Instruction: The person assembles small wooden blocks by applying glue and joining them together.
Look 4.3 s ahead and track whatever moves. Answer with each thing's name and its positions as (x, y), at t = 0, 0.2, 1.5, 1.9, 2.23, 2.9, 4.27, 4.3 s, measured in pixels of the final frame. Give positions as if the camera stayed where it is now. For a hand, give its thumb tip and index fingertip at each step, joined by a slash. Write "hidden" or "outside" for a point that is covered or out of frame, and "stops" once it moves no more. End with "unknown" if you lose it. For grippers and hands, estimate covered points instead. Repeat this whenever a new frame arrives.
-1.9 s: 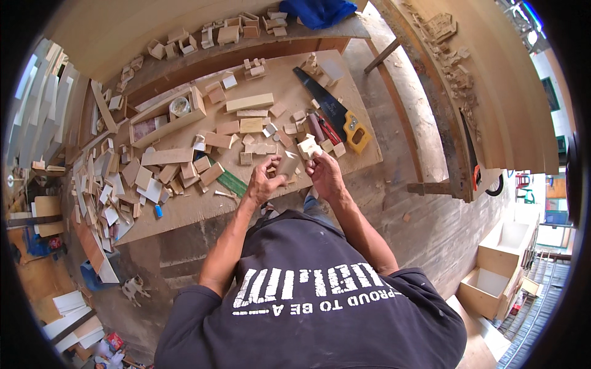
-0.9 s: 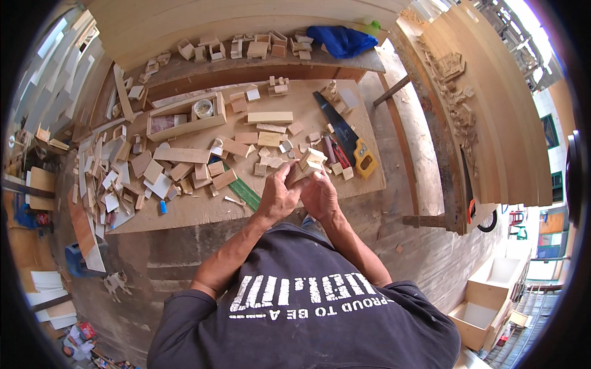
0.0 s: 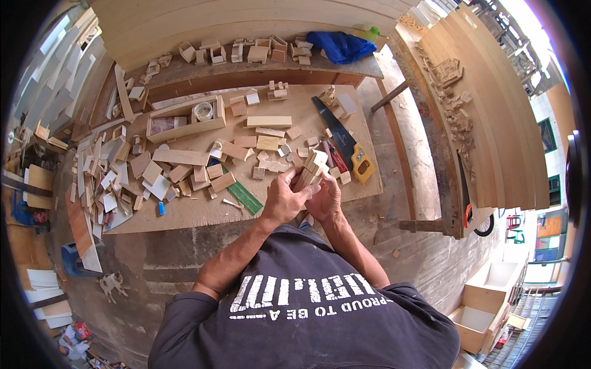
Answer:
thick rectangular wooden block: (305, 180) (306, 181) (309, 195) (307, 198) (304, 199) (304, 201) (299, 197) (299, 196)
small stepped wooden block assembly: (317, 161) (318, 162) (314, 170) (309, 172) (307, 173) (308, 175) (297, 169) (297, 168)
left hand: (316, 186)/(310, 171) (319, 190)/(311, 174) (308, 189)/(306, 172) (303, 191)/(301, 170) (301, 192)/(299, 171) (300, 195)/(301, 173) (291, 190)/(293, 178) (291, 190)/(293, 178)
right hand: (325, 173)/(308, 162) (325, 177)/(306, 163) (324, 180)/(302, 167) (321, 181)/(300, 171) (319, 181)/(298, 171) (319, 184)/(299, 174) (309, 174)/(291, 168) (309, 174)/(292, 167)

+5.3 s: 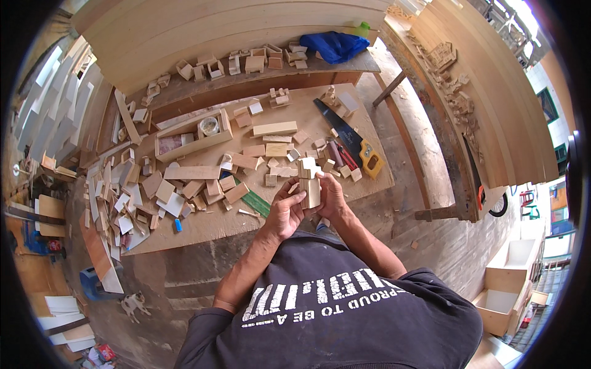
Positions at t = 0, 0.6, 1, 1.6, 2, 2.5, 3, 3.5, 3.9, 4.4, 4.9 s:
thick rectangular wooden block: (310, 193) (309, 194) (308, 194) (308, 194) (309, 195) (311, 195) (310, 195) (304, 199) (297, 199) (296, 200) (305, 189)
small stepped wooden block assembly: (307, 168) (308, 169) (306, 169) (306, 169) (307, 171) (307, 171) (304, 173) (307, 179) (311, 181) (314, 188) (327, 181)
left hand: (303, 192)/(305, 177) (303, 194)/(303, 177) (301, 194)/(302, 177) (301, 193)/(302, 178) (303, 194)/(303, 180) (305, 194)/(305, 181) (302, 191)/(304, 182) (310, 196)/(301, 179) (313, 198)/(304, 182) (312, 203)/(304, 185) (319, 197)/(316, 180)
right hand: (320, 171)/(301, 172) (320, 172)/(302, 173) (318, 174)/(300, 174) (319, 173)/(299, 174) (320, 174)/(300, 176) (321, 175)/(302, 177) (315, 175)/(301, 178) (317, 193)/(303, 174) (318, 197)/(308, 166) (320, 204)/(319, 178) (329, 196)/(328, 175)

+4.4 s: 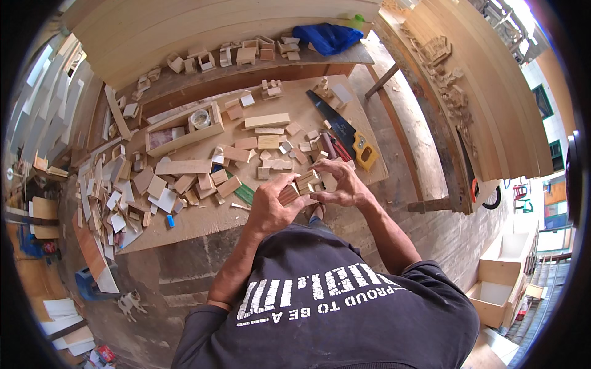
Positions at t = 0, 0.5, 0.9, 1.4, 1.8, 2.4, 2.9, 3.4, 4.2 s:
thick rectangular wooden block: (290, 193) (299, 181) (312, 163) (316, 154) (313, 166) (298, 168) (299, 170) (262, 181) hidden
small stepped wooden block assembly: (308, 181) (321, 174) (333, 159) (337, 148) (330, 157) (317, 163) (317, 163) (312, 165) (318, 162)
left hand: (306, 196)/(298, 178) (314, 190)/(310, 172) (330, 173)/(324, 154) (329, 160)/(328, 149) (320, 159)/(322, 160) (303, 157)/(304, 162) (301, 161)/(305, 163) (269, 178)/(263, 169) (307, 164)/(307, 152)
right hand: (315, 197)/(313, 170) (323, 189)/(322, 167) (335, 176)/(331, 153) (339, 159)/(332, 149) (330, 153)/(323, 159) (314, 155)/(312, 161) (316, 159)/(313, 161) (316, 177)/(315, 156) (319, 177)/(327, 147)

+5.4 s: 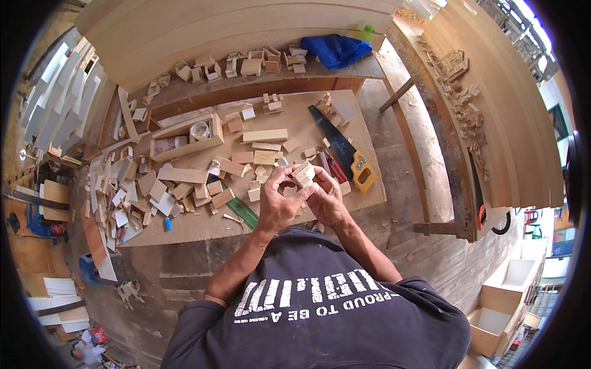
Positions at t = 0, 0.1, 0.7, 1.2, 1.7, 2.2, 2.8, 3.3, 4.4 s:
small stepped wooden block assembly: (304, 175) (303, 175) (297, 192) (281, 201) (286, 195) (305, 179) (309, 173) (304, 175) (311, 180)
left hand: (313, 188)/(302, 168) (309, 186)/(301, 166) (287, 192)/(297, 187) (271, 193)/(284, 193) (272, 190)/(286, 183) (292, 178)/(302, 168) (297, 170)/(305, 166) (300, 178)/(300, 165) (311, 196)/(308, 170)
right hand: (313, 187)/(304, 168) (312, 187)/(304, 166) (298, 206)/(301, 178) (284, 216)/(287, 190) (288, 211)/(291, 183) (306, 196)/(307, 166) (307, 188)/(309, 162) (308, 177)/(306, 168) (320, 181)/(315, 179)

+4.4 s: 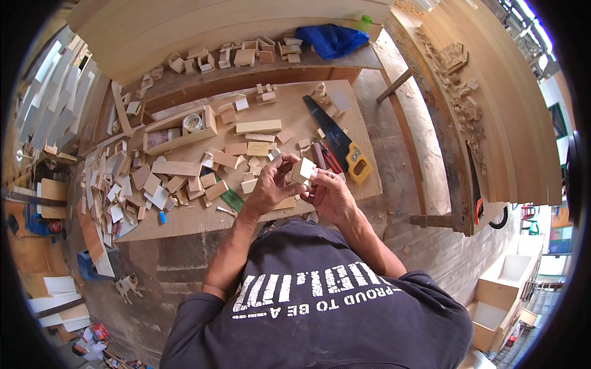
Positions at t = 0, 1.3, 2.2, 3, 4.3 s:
thick rectangular wooden block: (249, 185) (249, 185) (249, 185) (252, 187) (283, 118)
small stepped wooden block assembly: (304, 172) (295, 172) (302, 114) (295, 114) (295, 114)
left hand: (304, 188)/(301, 161) (288, 169)/(292, 171) (249, 184)/(235, 181) (254, 197)/(250, 180) (280, 127)/(281, 115)
right hand: (313, 173)/(308, 171) (301, 183)/(301, 160) (299, 124)/(298, 117) (310, 127)/(308, 105) (357, 222)/(365, 213)

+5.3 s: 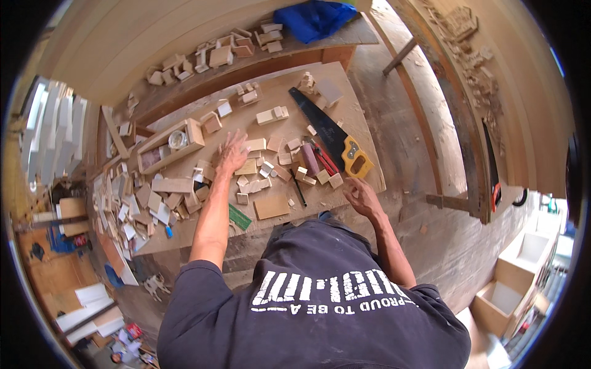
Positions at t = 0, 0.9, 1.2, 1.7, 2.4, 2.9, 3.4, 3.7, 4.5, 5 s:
flat tan wooden panel: (272, 207) (269, 203) (272, 203) (268, 198) (287, 211) (301, 150) (290, 144) (281, 137) (276, 135) (276, 135)
long pale wooden block: (249, 146) (249, 146) (249, 146) (249, 146) (248, 147) (229, 143) (224, 145) stops
short wide yellowish wooden block: (246, 167) (246, 167) (246, 167) (246, 167) (246, 167) (246, 167) (249, 170) (247, 179) hidden hidden
thin wooden strip: (253, 155) (253, 155) (253, 155) (253, 155) (253, 155) (253, 155) (255, 157) (255, 170) hidden hidden
left hand: (249, 149)/(243, 136) (242, 222)/(229, 213) (211, 223)/(205, 216) (238, 208)/(237, 200) (232, 157)/(233, 142) (217, 153)/(217, 139) (247, 180)/(245, 156) (247, 182)/(245, 161) (272, 163)/(265, 143) (271, 162)/(264, 143)
right hand: (347, 193)/(348, 181) (280, 210)/(272, 190) (286, 210)/(281, 188) (277, 205)/(283, 190) (302, 199)/(305, 196) (316, 147)/(316, 139) (301, 138)/(301, 134) (290, 136)/(291, 133) (288, 143)/(295, 133) (287, 142)/(294, 133)

